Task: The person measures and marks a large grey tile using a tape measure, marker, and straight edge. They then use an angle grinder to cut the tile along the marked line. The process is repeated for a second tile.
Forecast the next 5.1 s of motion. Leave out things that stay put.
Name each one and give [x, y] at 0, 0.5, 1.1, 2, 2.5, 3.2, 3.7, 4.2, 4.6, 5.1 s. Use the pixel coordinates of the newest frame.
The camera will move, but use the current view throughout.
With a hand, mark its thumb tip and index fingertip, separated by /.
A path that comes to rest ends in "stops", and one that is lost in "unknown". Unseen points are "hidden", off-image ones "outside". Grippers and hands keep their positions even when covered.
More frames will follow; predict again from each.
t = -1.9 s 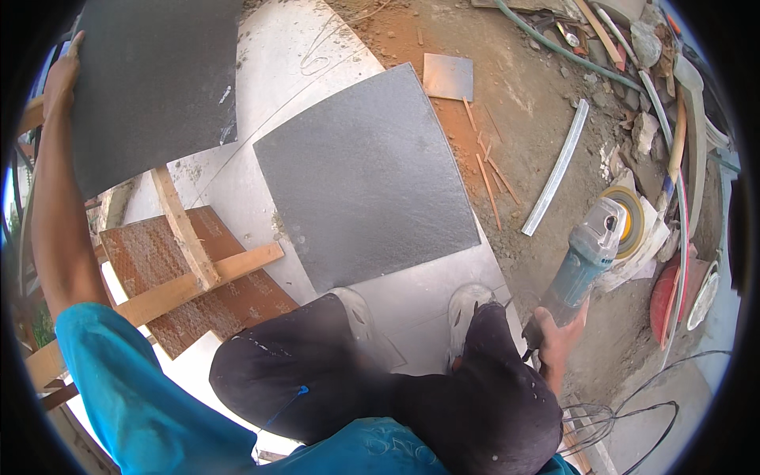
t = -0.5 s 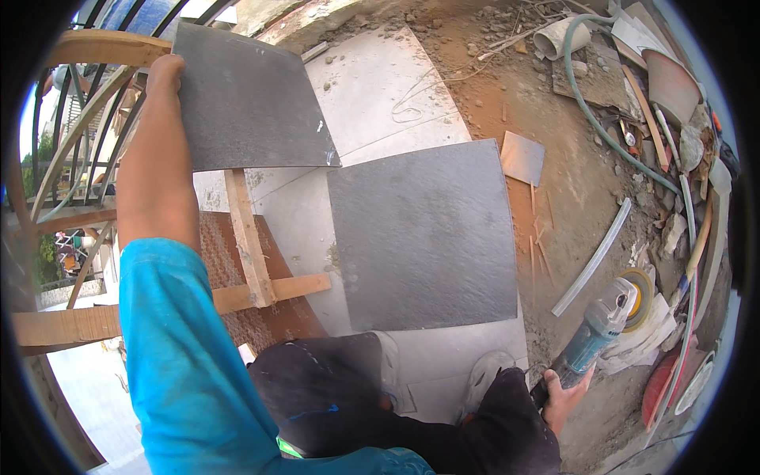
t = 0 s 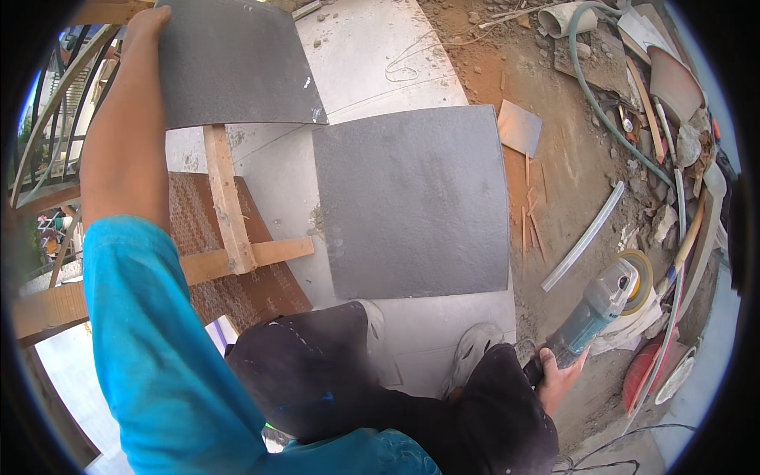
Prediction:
teal angle grinder: [591, 315] [593, 323] [594, 305] [594, 272] [595, 268] [595, 262] [591, 266] [599, 253] [607, 253] [599, 251]
large grey tile: [413, 202] [417, 198] [416, 193] [414, 198] [434, 215] stops
green and black tape measure: hidden hidden hidden hidden hidden hidden hidden hidden [253, 392] [264, 362]
left hand: [160, 10]/[149, 17] [337, 167]/[309, 167] [338, 179]/[310, 185] [332, 192]/[325, 196] [527, 335]/[526, 319] [525, 313]/[521, 301] [523, 314]/[516, 315] [365, 357]/[370, 341] [201, 359]/[205, 355] [276, 372]/[255, 350]
right hand: [548, 349]/[575, 333] [548, 354]/[580, 334] [555, 335]/[584, 313] [560, 305]/[586, 279] [560, 299]/[581, 275] [565, 291]/[593, 281] [560, 292]/[574, 279] [574, 272]/[606, 279] [579, 263]/[605, 277] [571, 274]/[604, 277]

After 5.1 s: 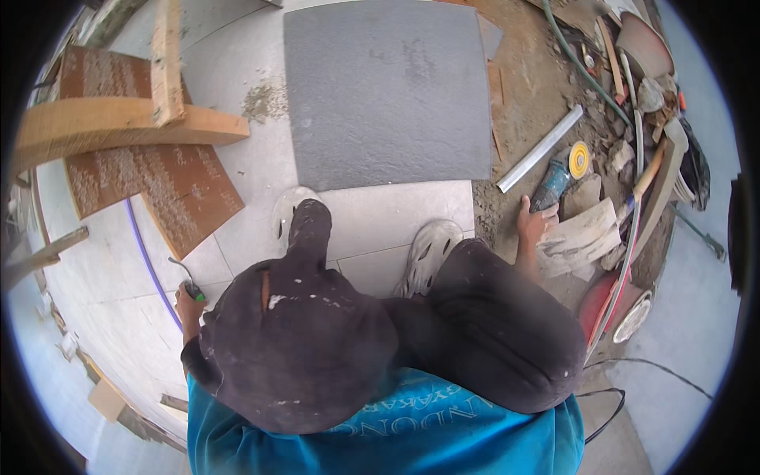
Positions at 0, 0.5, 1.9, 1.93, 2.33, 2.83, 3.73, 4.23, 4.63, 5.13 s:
teal angle grinder: [557, 180] [563, 195] [563, 195] [563, 195] [563, 195] [563, 195] [563, 195] [563, 195] [563, 195] [558, 188]
green and black tape measure: [194, 292] hidden [503, 182] [502, 182] [496, 181] [500, 182] [500, 180] [463, 188] [120, 247] [165, 278]
left hand: [207, 302]/[183, 278] [141, 341]/[108, 321] [298, 180]/[292, 180] [294, 180]/[288, 180] [280, 174]/[274, 173] [281, 173]/[276, 174] [279, 173]/[276, 172] [434, 182]/[428, 157] [40, 281]/[140, 136] [181, 269]/[165, 281]
right hand: [526, 199]/[561, 207] [540, 199]/[555, 196] [501, 200]/[493, 166] [502, 199]/[495, 167] [499, 200]/[494, 173] [504, 198]/[500, 173] [508, 202]/[503, 167] [451, 218]/[470, 138] [571, 163]/[600, 67] [536, 195]/[559, 206]

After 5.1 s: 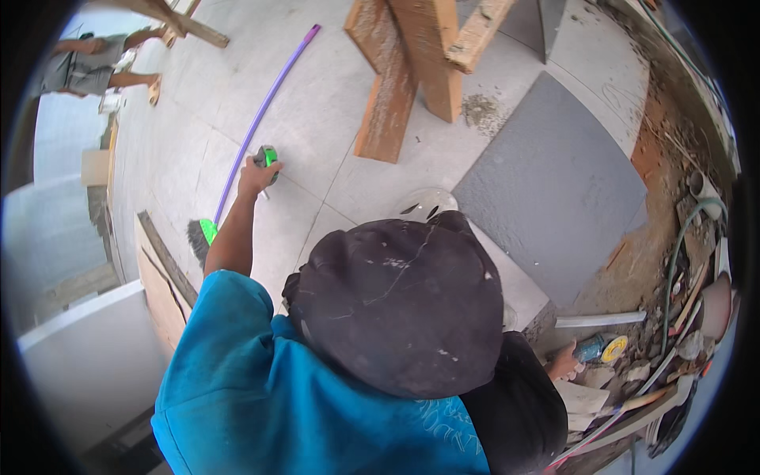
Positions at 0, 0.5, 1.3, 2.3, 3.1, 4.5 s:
teal angle grinder: [595, 348] [589, 351] [631, 349] [644, 190] stops
green and black tape measure: [267, 159] [289, 170] hidden hidden hidden hidden
left hand: [286, 165]/[260, 160] [246, 139]/[235, 134] [580, 354]/[580, 329] [641, 203]/[629, 177] [640, 197]/[629, 192] [639, 194]/[626, 183]
right hand: [576, 342]/[584, 362] [568, 341]/[573, 367] [610, 349]/[617, 330] [606, 214]/[624, 214] [608, 211]/[620, 213] [608, 205]/[615, 211]

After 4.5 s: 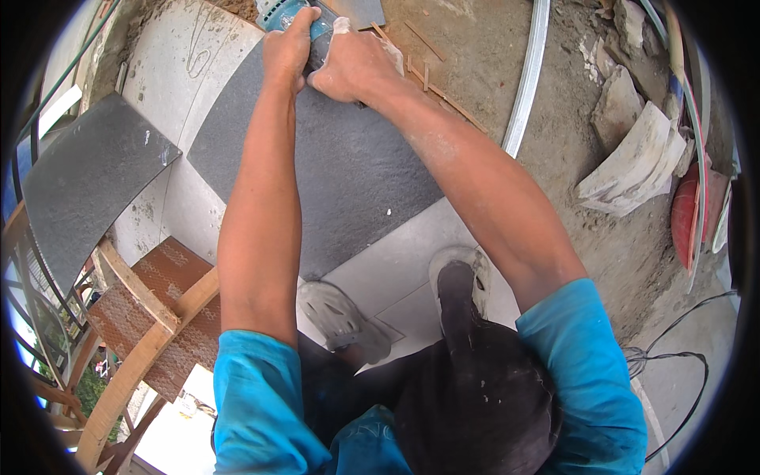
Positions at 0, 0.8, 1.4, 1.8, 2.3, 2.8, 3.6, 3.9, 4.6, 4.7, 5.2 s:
teal angle grinder: [291, 18] [293, 18] [296, 19] [296, 21] [298, 24] [301, 25] [306, 32] [310, 34] [316, 42] [319, 42] [324, 47]
left hand: [316, 13]/[312, 26] [316, 13]/[311, 29] [318, 13]/[311, 30] [319, 15]/[311, 32] [322, 18]/[313, 33] [326, 21]/[316, 36] [332, 27]/[323, 42] [335, 28]/[323, 43] [342, 36]/[328, 52] [345, 37]/[330, 52] [350, 43]/[335, 57]
right hand: [326, 75]/[347, 52] [331, 78]/[350, 57] [334, 80]/[350, 57] [334, 83]/[348, 69] [338, 88]/[351, 76] [341, 91]/[353, 78] [345, 99]/[359, 70] [349, 102]/[364, 69] [357, 109]/[371, 77] [359, 110]/[372, 80] [366, 113]/[380, 85]

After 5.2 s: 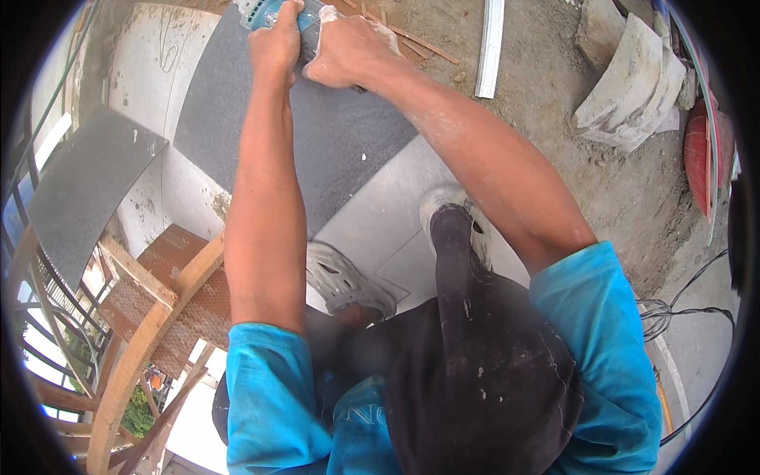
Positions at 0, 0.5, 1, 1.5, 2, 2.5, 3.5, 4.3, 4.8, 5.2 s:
teal angle grinder: [274, 14] [280, 16] [288, 20] [291, 24] [297, 27] [303, 31] [314, 38] [321, 43] [327, 47] [332, 49]
left hand: [297, 4]/[292, 22] [303, 6]/[296, 24] [310, 12]/[304, 27] [315, 14]/[309, 28] [322, 18]/[313, 32] [330, 23]/[317, 38] [340, 31]/[326, 45] [343, 40]/[323, 54] [354, 43]/[320, 60] [358, 47]/[323, 63]
right hand: [325, 65]/[337, 37] [330, 71]/[339, 41] [339, 78]/[344, 43] [341, 82]/[346, 48] [351, 86]/[355, 47] [359, 92]/[364, 50] [369, 104]/[374, 64] [374, 109]/[381, 70] [377, 116]/[386, 79] [384, 119]/[392, 77]

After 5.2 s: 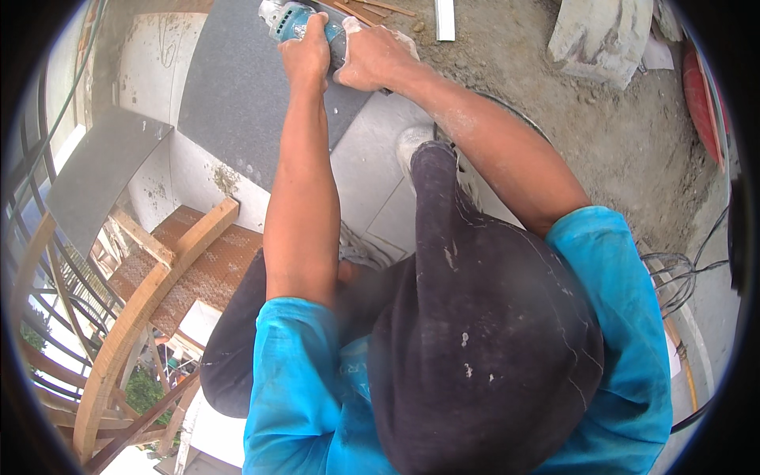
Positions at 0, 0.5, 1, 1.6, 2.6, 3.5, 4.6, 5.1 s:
teal angle grinder: [300, 24] [307, 26] [312, 28] [318, 34] [329, 40] [339, 51] [354, 55] [359, 60]
left hand: [322, 18]/[301, 40] [329, 21]/[305, 43] [335, 22]/[310, 44] [340, 27]/[315, 49] [352, 32]/[345, 45] [362, 44]/[357, 54] [376, 48]/[366, 62] [378, 51]/[372, 66]
right hand: [351, 73]/[357, 39] [355, 77]/[363, 42] [360, 80]/[368, 47] [370, 84]/[376, 48] [377, 95]/[386, 59] [386, 106]/[394, 65] [406, 112]/[410, 74] [412, 117]/[415, 75]

